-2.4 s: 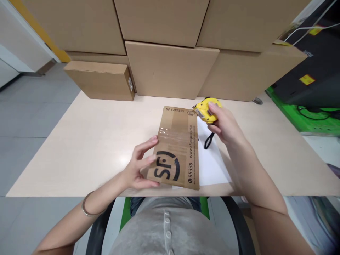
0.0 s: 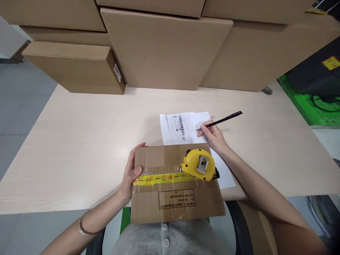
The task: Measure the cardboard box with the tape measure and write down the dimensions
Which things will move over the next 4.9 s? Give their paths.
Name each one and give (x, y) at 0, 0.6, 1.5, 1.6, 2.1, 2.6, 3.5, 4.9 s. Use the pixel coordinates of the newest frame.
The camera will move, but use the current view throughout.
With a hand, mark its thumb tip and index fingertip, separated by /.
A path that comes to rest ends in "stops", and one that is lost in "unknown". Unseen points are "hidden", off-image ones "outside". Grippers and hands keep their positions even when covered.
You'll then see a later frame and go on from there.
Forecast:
small SF Express cardboard box: (176, 182) (175, 176) (176, 173) (176, 173) (176, 173) (176, 173) (176, 173) (176, 170)
black pen: (219, 121) (215, 121) (211, 121) (211, 122) (213, 121) (212, 121) (213, 121) (194, 123)
left hand: (141, 166)/(143, 146) (144, 158)/(146, 143) (145, 156)/(147, 141) (145, 156)/(147, 141) (145, 157)/(147, 141) (145, 156)/(147, 141) (146, 156)/(148, 142) (143, 155)/(143, 137)
right hand: (200, 125)/(202, 128) (189, 128)/(197, 129) (188, 129)/(197, 132) (188, 129)/(196, 132) (189, 128)/(198, 131) (189, 129)/(198, 131) (190, 129)/(200, 131) (217, 126)/(202, 127)

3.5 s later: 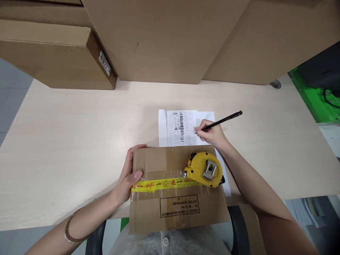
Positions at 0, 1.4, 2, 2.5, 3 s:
small SF Express cardboard box: (177, 188) (178, 186) (171, 194) (176, 189) (178, 187)
yellow tape measure: (205, 170) (205, 170) (151, 187) (213, 178) (245, 175)
black pen: (219, 123) (198, 127) stops
left hand: (142, 169)/(144, 148) (139, 168)/(138, 146) (111, 166)/(149, 164) (135, 185)/(147, 165) (135, 182)/(146, 163)
right hand: (192, 130)/(202, 132) (227, 133)/(207, 131) (144, 206)/(131, 199) (211, 193)/(206, 178) (243, 188)/(244, 166)

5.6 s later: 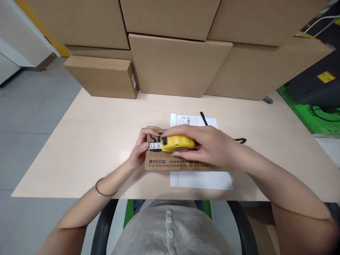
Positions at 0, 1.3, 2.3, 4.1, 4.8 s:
small SF Express cardboard box: (186, 154) (187, 149) (188, 150) (181, 155) (191, 161)
yellow tape measure: (178, 144) (250, 139) (265, 166) (184, 115) (194, 121)
left hand: (145, 143)/(154, 139) (148, 145)/(155, 137) (146, 153)/(160, 128) (163, 117)/(168, 117) (169, 121)/(175, 120)
right hand: (171, 153)/(156, 138) (244, 149)/(240, 133) (264, 163)/(259, 165) (174, 125)/(171, 112) (182, 127)/(181, 110)

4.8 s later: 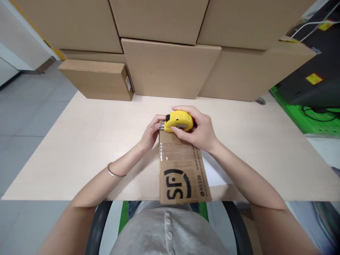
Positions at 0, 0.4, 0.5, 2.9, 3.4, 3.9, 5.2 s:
small SF Express cardboard box: (181, 161) (179, 159) (179, 159) (172, 162) (171, 168) (169, 165) (170, 157)
yellow tape measure: (179, 122) (193, 121) (203, 121) (193, 159) stops
black pen: (194, 119) (194, 119) (194, 119) (194, 119) (194, 119) (197, 116) (203, 120)
left hand: (159, 122)/(166, 121) (160, 124)/(167, 123) (160, 124)/(167, 123) (143, 146)/(152, 141) unknown
right hand: (171, 128)/(170, 111) (186, 131)/(186, 113) (196, 131)/(196, 113) (210, 140)/(202, 137) (195, 146)/(191, 142) (199, 126)/(204, 131) (188, 132)/(197, 135)

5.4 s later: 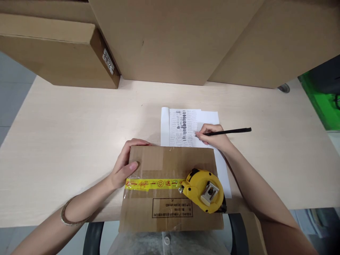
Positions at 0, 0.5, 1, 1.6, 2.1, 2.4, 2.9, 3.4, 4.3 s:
yellow tape measure: (205, 190) (205, 190) (205, 190) (205, 190) (205, 190) (205, 190) (205, 190) (198, 203) (243, 182)
black pen: (224, 132) (224, 132) (226, 132) (227, 133) (227, 131) (228, 126) (195, 124) stops
left hand: (137, 163)/(147, 145) (137, 164)/(147, 145) (136, 163)/(147, 145) (135, 164)/(145, 145) (136, 164)/(146, 145) (136, 164)/(145, 143) (133, 164)/(143, 155) (113, 172)/(143, 162) (130, 178)/(142, 161)
right hand: (193, 134)/(203, 137) (194, 133)/(204, 137) (195, 133)/(205, 137) (197, 133)/(206, 137) (198, 133)/(207, 136) (198, 129)/(208, 135) (195, 126)/(206, 137) (190, 209)/(194, 183) (242, 188)/(241, 171)

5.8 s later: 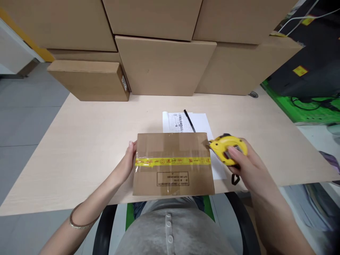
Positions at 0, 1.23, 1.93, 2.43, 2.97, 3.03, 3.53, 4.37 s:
small SF Express cardboard box: (173, 163) (174, 159) (179, 153) (175, 164) (181, 155) (180, 154) (180, 164) (176, 165)
yellow tape measure: (229, 149) (160, 150) (245, 150) (147, 152) (252, 168) (250, 168) (203, 124) (192, 129)
left hand: (126, 142)/(150, 138) (137, 147)/(146, 144) (138, 148)/(146, 142) (126, 141)/(146, 142) (137, 158)/(144, 137) (139, 160)/(145, 140) (175, 218)/(180, 179) (156, 131)/(163, 126)
right hand: (226, 145)/(223, 147) (155, 159)/(140, 148) (237, 157)/(233, 142) (150, 157)/(142, 146) (244, 164)/(245, 163) (241, 168)/(242, 165) (199, 120)/(198, 125) (186, 138)/(180, 123)

